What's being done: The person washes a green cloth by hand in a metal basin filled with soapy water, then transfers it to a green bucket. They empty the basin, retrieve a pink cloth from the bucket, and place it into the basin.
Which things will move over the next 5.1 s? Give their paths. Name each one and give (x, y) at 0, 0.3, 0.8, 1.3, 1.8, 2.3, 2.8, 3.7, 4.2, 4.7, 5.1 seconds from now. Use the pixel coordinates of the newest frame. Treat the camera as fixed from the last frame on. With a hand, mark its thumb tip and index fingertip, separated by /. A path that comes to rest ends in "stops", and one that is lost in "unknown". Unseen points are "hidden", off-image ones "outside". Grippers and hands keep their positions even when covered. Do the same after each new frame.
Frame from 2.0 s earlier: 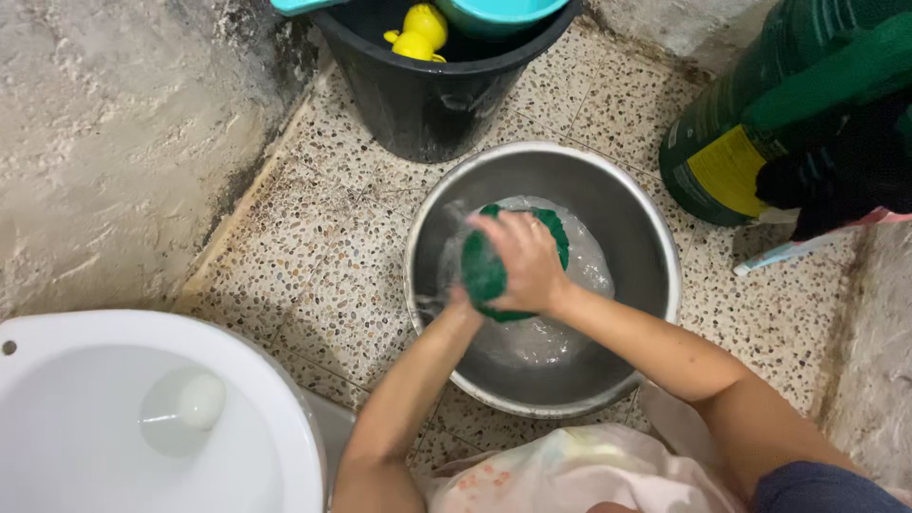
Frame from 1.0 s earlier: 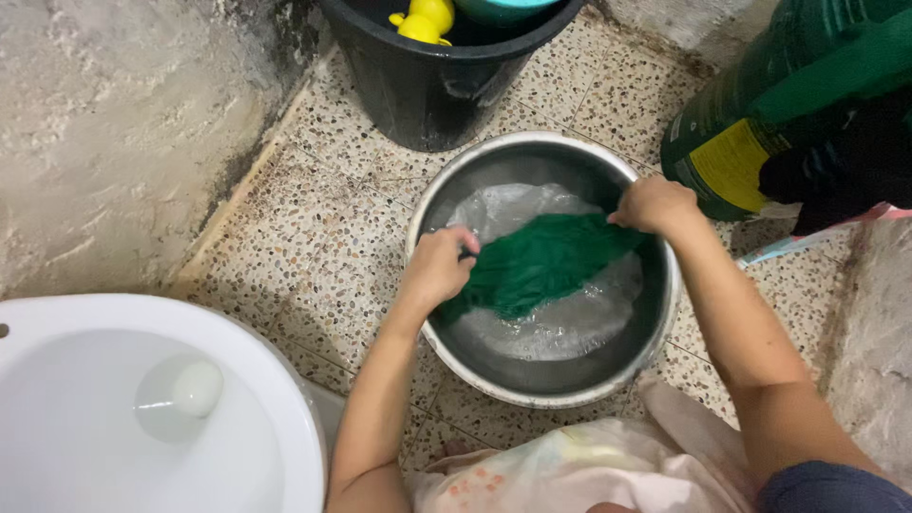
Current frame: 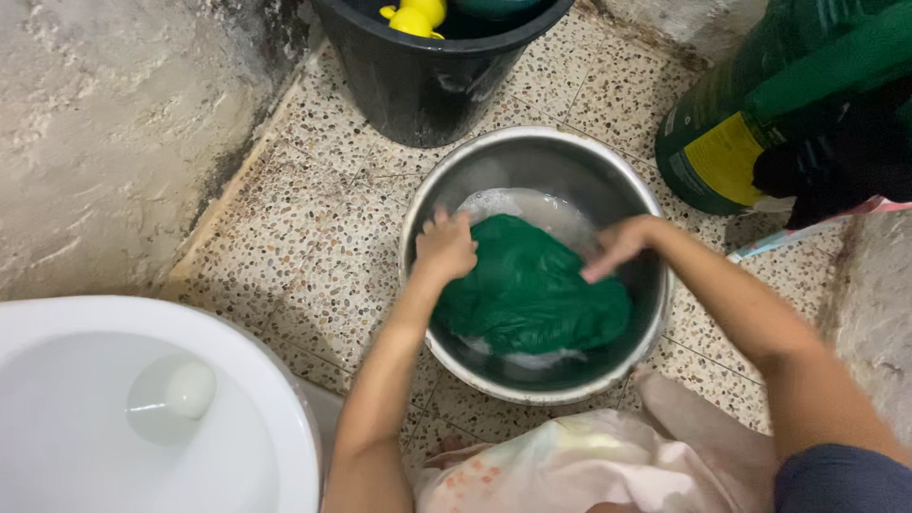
green cloth: (530, 288) (522, 289) (539, 308) (520, 283) (507, 271) (515, 280) (514, 248) (525, 270) (544, 270) (528, 233) (555, 241)
left hand: (478, 234)/(474, 206) (484, 277)/(478, 247) (488, 273)/(478, 251) (468, 224)/(467, 218) (441, 203)/(502, 191) (487, 227)/(509, 231) (467, 248)/(450, 228) (474, 301)/(481, 263) (523, 267)/(535, 246) (449, 230)/(459, 234) (478, 231)/(500, 234)
right hand: (582, 271)/(592, 260) (516, 230)/(512, 214) (515, 248)/(508, 225) (510, 192)/(501, 194) (512, 220)/(516, 213) (487, 260)/(491, 246) (557, 205)/(563, 180) (532, 285)/(537, 258) (535, 309)/(549, 230) (557, 222)/(564, 203) (628, 219)/(609, 196)

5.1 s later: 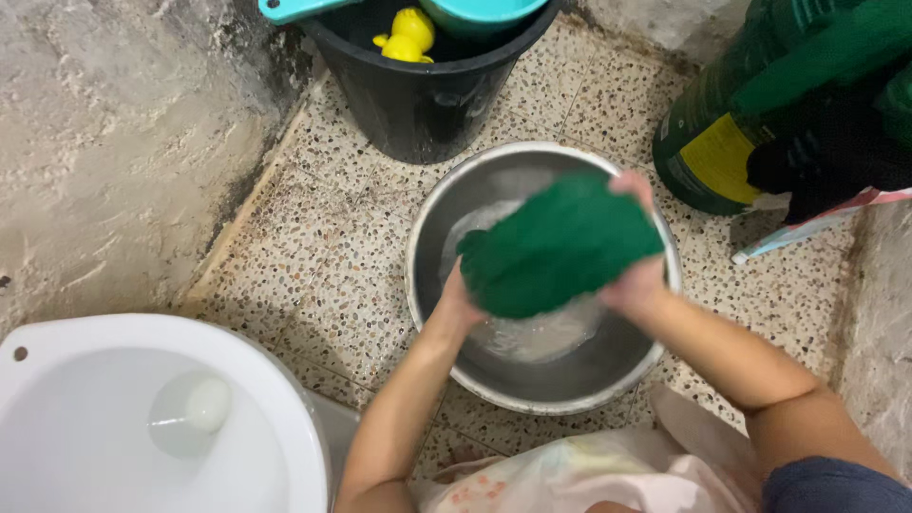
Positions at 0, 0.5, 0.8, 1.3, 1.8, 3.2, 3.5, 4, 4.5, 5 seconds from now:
green cloth: (559, 245) (565, 262) (551, 278) (596, 295) (590, 310) outside (866, 42) (889, 39) (857, 51) (858, 48)
left hand: (484, 239)/(506, 241) (511, 268)/(553, 262) (486, 238)/(521, 229) (610, 350)/(614, 331) (621, 370)/(623, 362) (546, 279)/(555, 277) (547, 290)/(556, 284) (556, 306)/(564, 304) (544, 308)/(547, 307) (527, 299)/(533, 295)
right hand: (626, 220)/(606, 198) (625, 208)/(576, 165) (627, 251)/(595, 248) (563, 243)/(563, 255) (563, 265)/(566, 282) outside outside outside outside outside

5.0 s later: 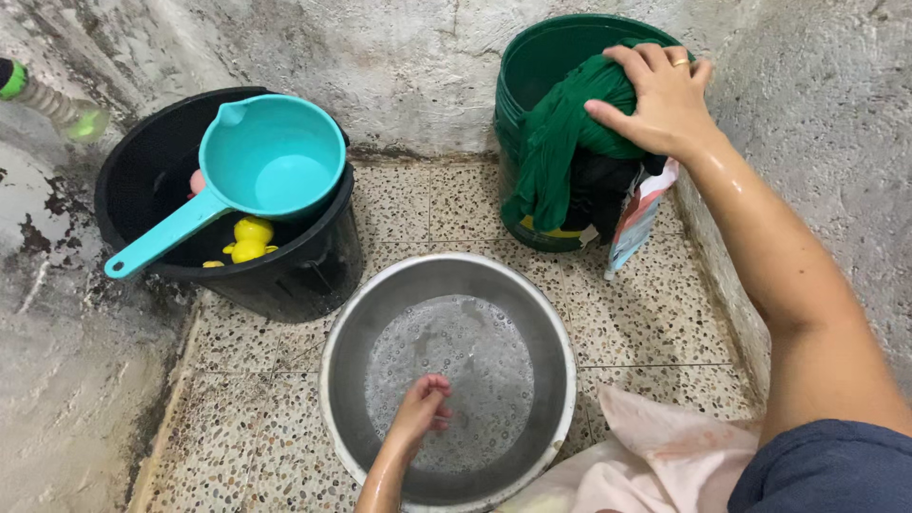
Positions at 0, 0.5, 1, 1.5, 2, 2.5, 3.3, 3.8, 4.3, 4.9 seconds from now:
green cloth: (577, 121) (621, 150) (599, 148) (424, 266) stops
metal basin: (447, 382) (447, 382) (447, 382) (447, 382) (438, 382) (420, 376) (285, 451) outside outside outside
left hand: (441, 393)/(446, 386) (439, 395)/(444, 391) (441, 397)/(445, 392) (433, 391)/(437, 388) (341, 430)/(305, 424) (315, 460)/(296, 470) outside outside outside outside
right hand: (591, 113)/(612, 58) (684, 119)/(681, 96) (650, 105)/(648, 77) (626, 107)/(631, 68) (514, 328)/(502, 276) (499, 295)/(496, 276) (358, 245)/(333, 213) outside unknown

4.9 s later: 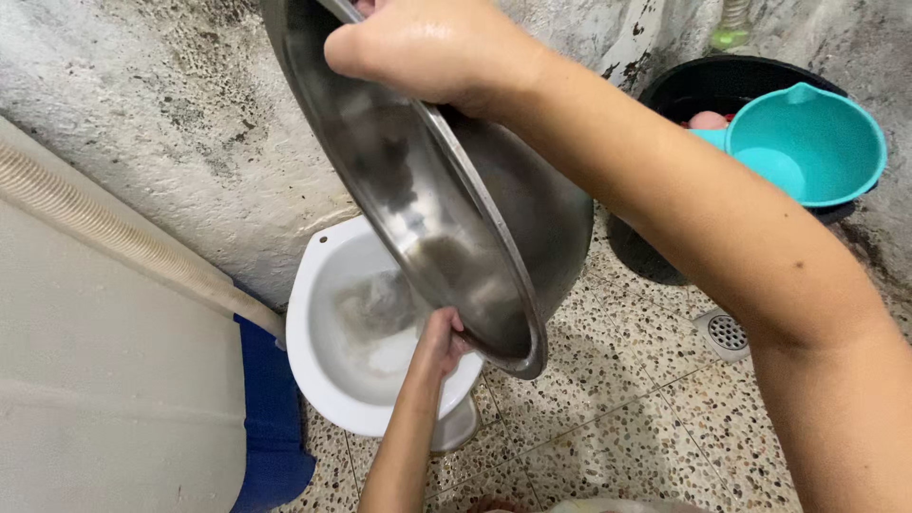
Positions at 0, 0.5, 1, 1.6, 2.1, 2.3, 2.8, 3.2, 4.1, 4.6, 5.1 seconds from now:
metal basin: (449, 192) (490, 166) (528, 282) (601, 306) (623, 334) (619, 338) (610, 313) (619, 298) (653, 310) (621, 268) (663, 256)
black bucket: (720, 157) (720, 157) (720, 157) (720, 157) (720, 157) outside (840, 197) (833, 198) (880, 222) (886, 220) outside
left hand: (460, 319)/(460, 317) (457, 311)/(454, 312) (376, 303)/(367, 259) (533, 289)/(525, 279) (575, 304)/(563, 303) (563, 303)/(553, 303) (547, 286)/(535, 278) (551, 279)/(541, 268) (556, 310)/(546, 303) (556, 311)/(523, 304) (650, 192)/(649, 161)
right hand: (350, 54)/(371, 55) (508, 39)/(508, 44) (703, 277)/(715, 220) (691, 397)/(682, 386) (673, 223)/(671, 203) (680, 200)/(681, 176) (899, 262)/(898, 256) (694, 226)/(698, 203) outside outside (813, 224)/(843, 202)

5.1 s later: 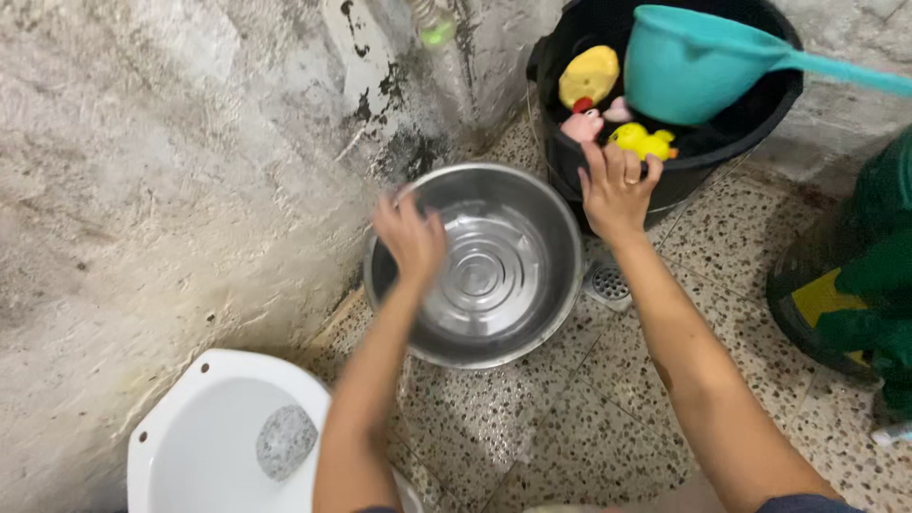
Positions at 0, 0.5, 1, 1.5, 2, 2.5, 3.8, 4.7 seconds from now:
metal basin: (473, 265) (473, 265) (473, 265) (472, 261) (477, 259) (482, 252) (487, 245) (482, 258)
green bucket: (852, 271) (852, 271) (852, 271) (852, 271) (852, 271) outside outside outside
pink and blue detergent pouch: (893, 435) (893, 435) (893, 435) (893, 435) (893, 435) (893, 435) outside outside
left hand: (427, 214)/(407, 186) outside (370, 9)/outside (548, 338)/(541, 325) (553, 321)/(546, 319) (555, 313)/(546, 306) (546, 316)/(540, 315) (552, 312)/(546, 311)
right hand: (580, 170)/(590, 144) (593, 177)/(589, 148) (593, 180)/(586, 154) (600, 196)/(594, 153) (911, 140)/outside (874, 189)/(872, 186) outside outside

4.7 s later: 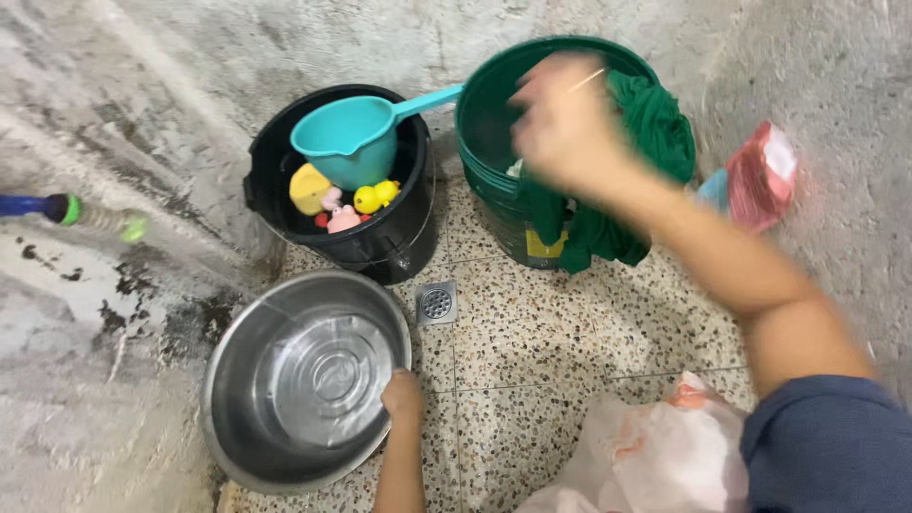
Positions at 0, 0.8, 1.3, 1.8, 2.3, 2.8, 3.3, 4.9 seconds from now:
green cloth: (634, 164) (634, 164) (634, 164) (634, 164) (584, 111) (588, 97) (576, 97) (576, 97)
green bucket: (553, 145) (535, 167) (533, 198) (555, 212) stops
left hand: (405, 375)/(401, 377) (407, 372)/(400, 367) (415, 390)/(397, 372) (408, 401)/(402, 384) (408, 406)/(399, 384) (401, 404)/(396, 383) (404, 412)/(397, 393) (401, 400)/(398, 377)
right hand: (544, 131)/(540, 114) (512, 231)/(506, 205) (632, 248)/(609, 236) (540, 216)/(508, 192) (493, 156)/(480, 138) (476, 85)/(480, 62) (472, 229)/(462, 207) unknown

